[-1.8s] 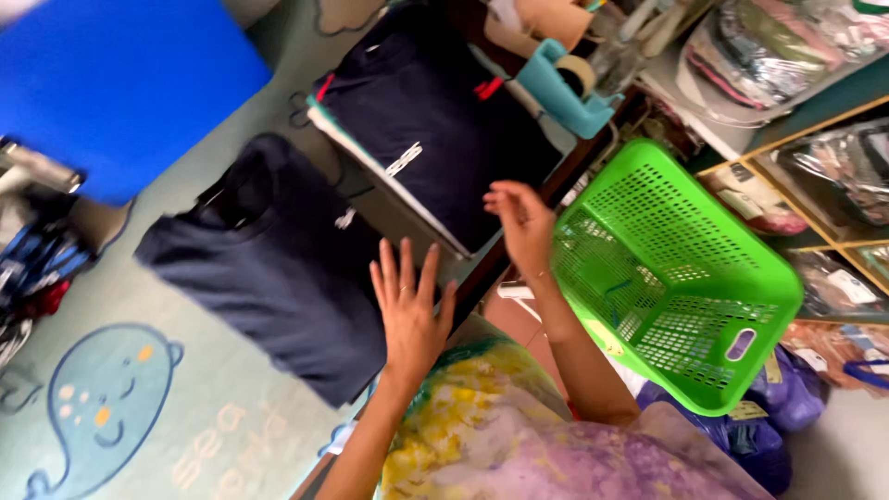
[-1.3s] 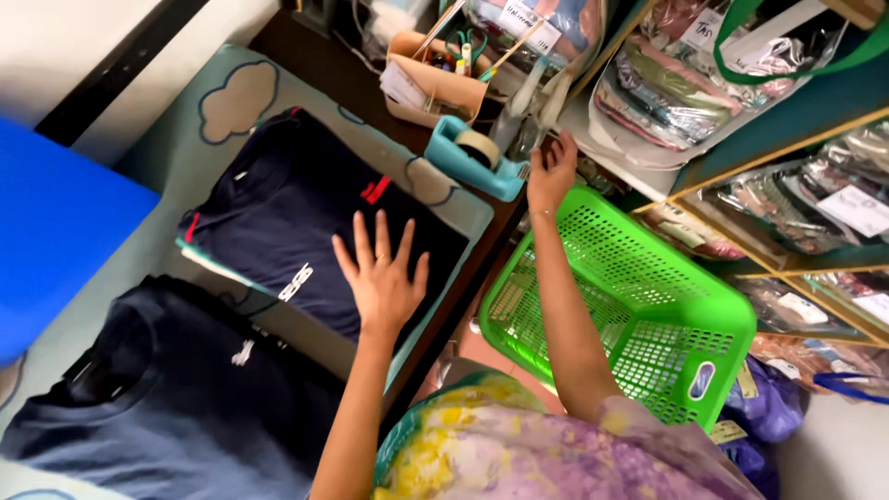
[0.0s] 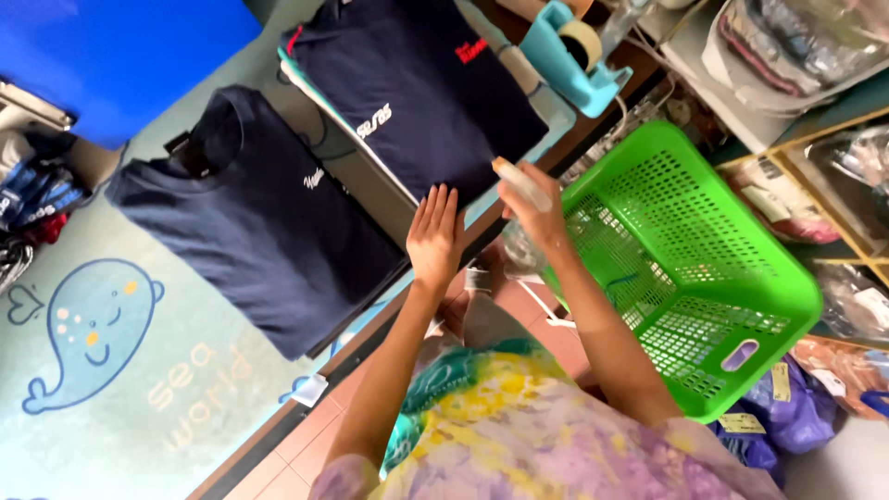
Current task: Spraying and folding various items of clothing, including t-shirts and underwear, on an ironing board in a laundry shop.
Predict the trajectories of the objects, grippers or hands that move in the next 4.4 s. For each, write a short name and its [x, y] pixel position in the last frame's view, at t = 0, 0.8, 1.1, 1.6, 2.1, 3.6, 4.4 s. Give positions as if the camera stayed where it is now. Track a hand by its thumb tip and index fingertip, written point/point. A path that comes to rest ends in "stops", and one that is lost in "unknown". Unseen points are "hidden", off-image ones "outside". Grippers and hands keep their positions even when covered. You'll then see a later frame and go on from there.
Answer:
clear spray bottle: [522, 219] [531, 234] [551, 230] [528, 243] [549, 257] [525, 256] [507, 254]
stack of folded shirts topped by a navy 'sefas' shirt: [413, 97] [419, 77] [417, 94] [418, 85] [423, 92] [423, 90] [415, 86]
left hand: [461, 208]/[454, 190] [464, 154]/[459, 148] [476, 203]/[471, 183] [456, 155]/[456, 143] [455, 215]/[456, 215] [452, 192]/[453, 195] [439, 192]/[448, 184]
right hand: [497, 188]/[500, 188] [504, 209]/[504, 209] [528, 198]/[530, 200] [506, 215]/[508, 218] [523, 233]/[523, 226] [504, 231]/[505, 232] [481, 232]/[482, 228]

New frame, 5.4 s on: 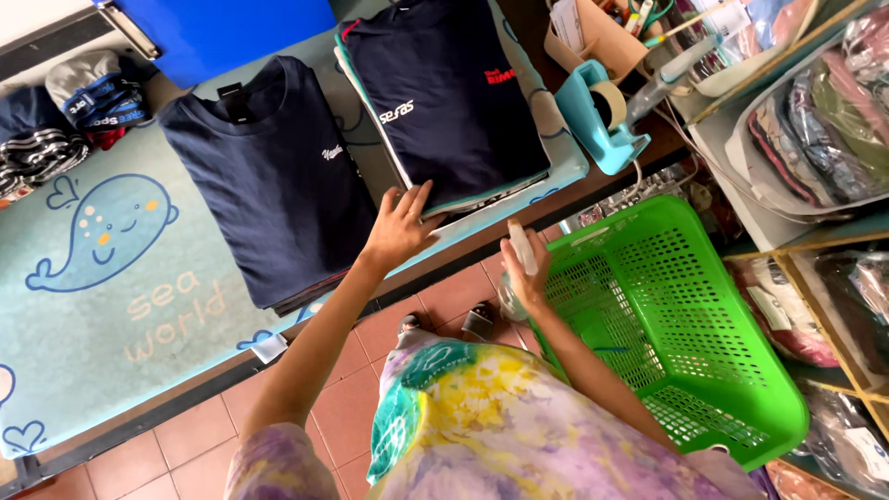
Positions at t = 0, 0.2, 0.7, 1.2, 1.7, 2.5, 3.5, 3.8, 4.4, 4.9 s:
clear spray bottle: [518, 275] [511, 285] [507, 278] [497, 279] [496, 280] [487, 277] [411, 289] [380, 308] [358, 338] [335, 349]
left hand: [435, 234]/[443, 216] [442, 215]/[437, 216] [444, 212]/[442, 216] [443, 191]/[445, 201] [441, 210]/[438, 213] [443, 200]/[439, 209] [332, 238]/[294, 212] [292, 292]/[284, 276] [274, 290]/[280, 290] [249, 265]/[258, 269]
right hand: [502, 241]/[509, 244] [488, 259]/[495, 255] [491, 247]/[497, 252] [477, 254]/[484, 258] [474, 259]/[480, 257] [464, 255]/[472, 249] [385, 268]/[387, 261] [357, 280]/[363, 284] [342, 309]/[348, 311] [315, 327]/[320, 327]

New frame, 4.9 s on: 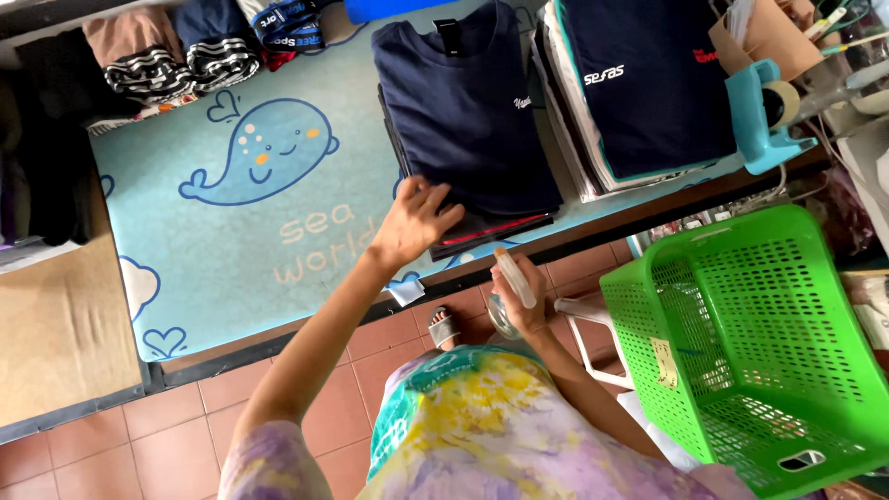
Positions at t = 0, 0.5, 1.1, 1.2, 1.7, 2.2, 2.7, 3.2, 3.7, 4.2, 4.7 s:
clear spray bottle: [510, 297] [524, 300] [512, 288] [517, 289] [508, 300] [519, 286] [503, 294] [522, 298] [504, 292] [506, 296] [582, 255]
left hand: [453, 200]/[459, 206] [442, 234]/[432, 238] [453, 202]/[450, 212] [452, 212]/[447, 219] [444, 229]/[436, 230] [456, 225]/[446, 229] [453, 220]/[442, 224] [448, 239]/[447, 236] [455, 220]/[450, 221] [454, 231]/[444, 228] [518, 191]/[517, 177]
right hand: [492, 273]/[494, 274] [512, 276]/[514, 282] [504, 262]/[505, 264] [508, 264]/[510, 265] [493, 281]/[499, 283] [513, 251]/[516, 258] [483, 271]/[486, 266] [509, 267]/[514, 267] [489, 264]/[493, 263] [487, 273]/[492, 267] [584, 222]/[583, 216]

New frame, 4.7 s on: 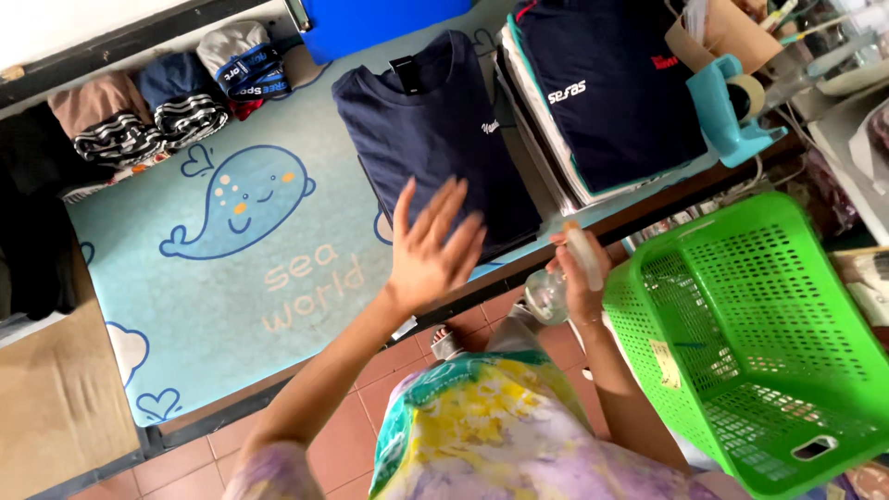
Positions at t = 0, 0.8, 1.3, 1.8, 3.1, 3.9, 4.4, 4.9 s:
clear spray bottle: [563, 278] [544, 146] stops
left hand: [485, 232]/[482, 218] [491, 196]/[452, 160] [415, 110]/[378, 83] [418, 174]/[383, 159] [462, 185]/[441, 155] [628, 64]/[621, 29] [635, 67]/[623, 28] [654, 127]/[631, 86]
right hand: [559, 247]/[559, 239] [523, 141]/[543, 108] [424, 114]/[431, 70] [405, 114]/[413, 76] [493, 221]/[487, 198] [629, 111]/[650, 74] [628, 114]/[646, 77] [696, 110]/[714, 79]

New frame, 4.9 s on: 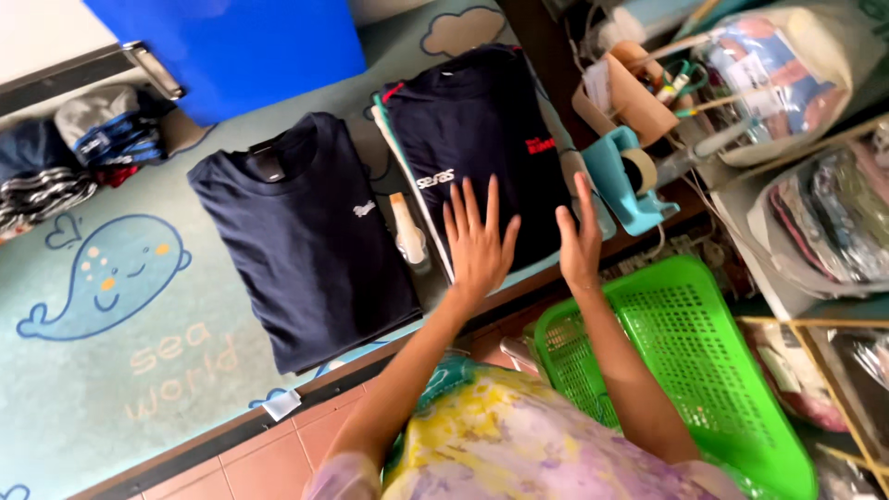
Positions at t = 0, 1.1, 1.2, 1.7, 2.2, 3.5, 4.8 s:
stack of folded T-shirts topped by a navy shirt with a small white logo: [306, 243] [306, 243] [306, 243] [306, 243] [306, 243] [305, 242] [293, 227]
left hand: [520, 220]/[493, 179] [543, 213]/[535, 175] [542, 215]/[536, 179] [530, 289]/[524, 242] [319, 341]/[323, 334] [287, 340]/[279, 329] [248, 330]/[261, 324]
right hand: [562, 204]/[581, 172] [585, 218]/[578, 230] [590, 219]/[586, 226] [494, 223]/[488, 203] [364, 341]/[348, 332] [328, 348]/[305, 332] [325, 317]/[281, 296]

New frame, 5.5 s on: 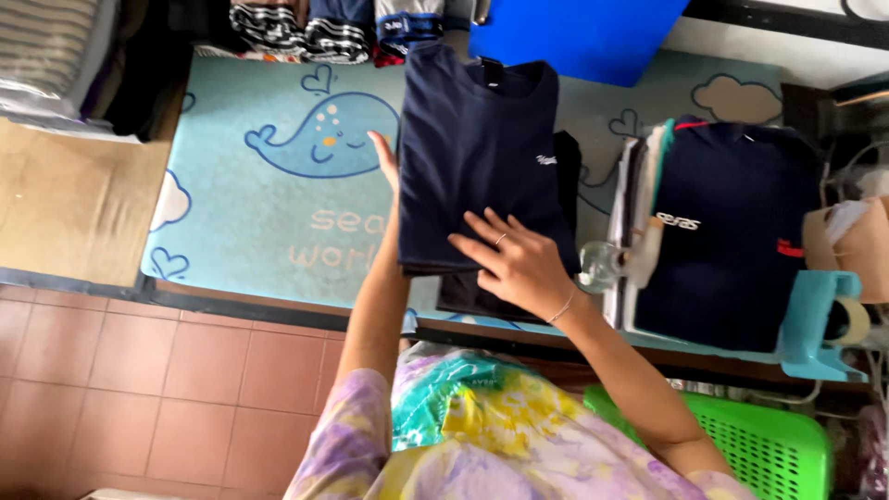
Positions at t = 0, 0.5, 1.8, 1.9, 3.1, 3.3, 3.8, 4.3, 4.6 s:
clear spray bottle: [618, 264] [618, 264] [618, 264] [618, 264] [554, 256] [502, 234] [480, 250] [446, 249] [449, 254]
stack of folded T-shirts topped by a navy shirt with a small white logo: [479, 164] [322, 207] [307, 200] stops
stack of folded underwear, grey with blue waistbands: [408, 22] [408, 22] [413, 23] [412, 25] [426, 151] [423, 144] [431, 148] stops
left hand: [329, 130]/[361, 124] [258, 138]/[251, 144] [400, 18]/[400, 55] [399, 13]/[399, 53] [421, 150]/[414, 186] [423, 167]/[425, 187] [421, 160]/[393, 151] [427, 122]/[420, 137] [415, 153]/[399, 158]
right hand: [480, 266]/[453, 240] [316, 295]/[288, 291] [573, 285]/[624, 298] [590, 278]/[641, 294] [544, 221]/[545, 205] [474, 182]/[476, 186] [450, 193]/[457, 194] [428, 192]/[429, 204] [426, 197]/[427, 208]

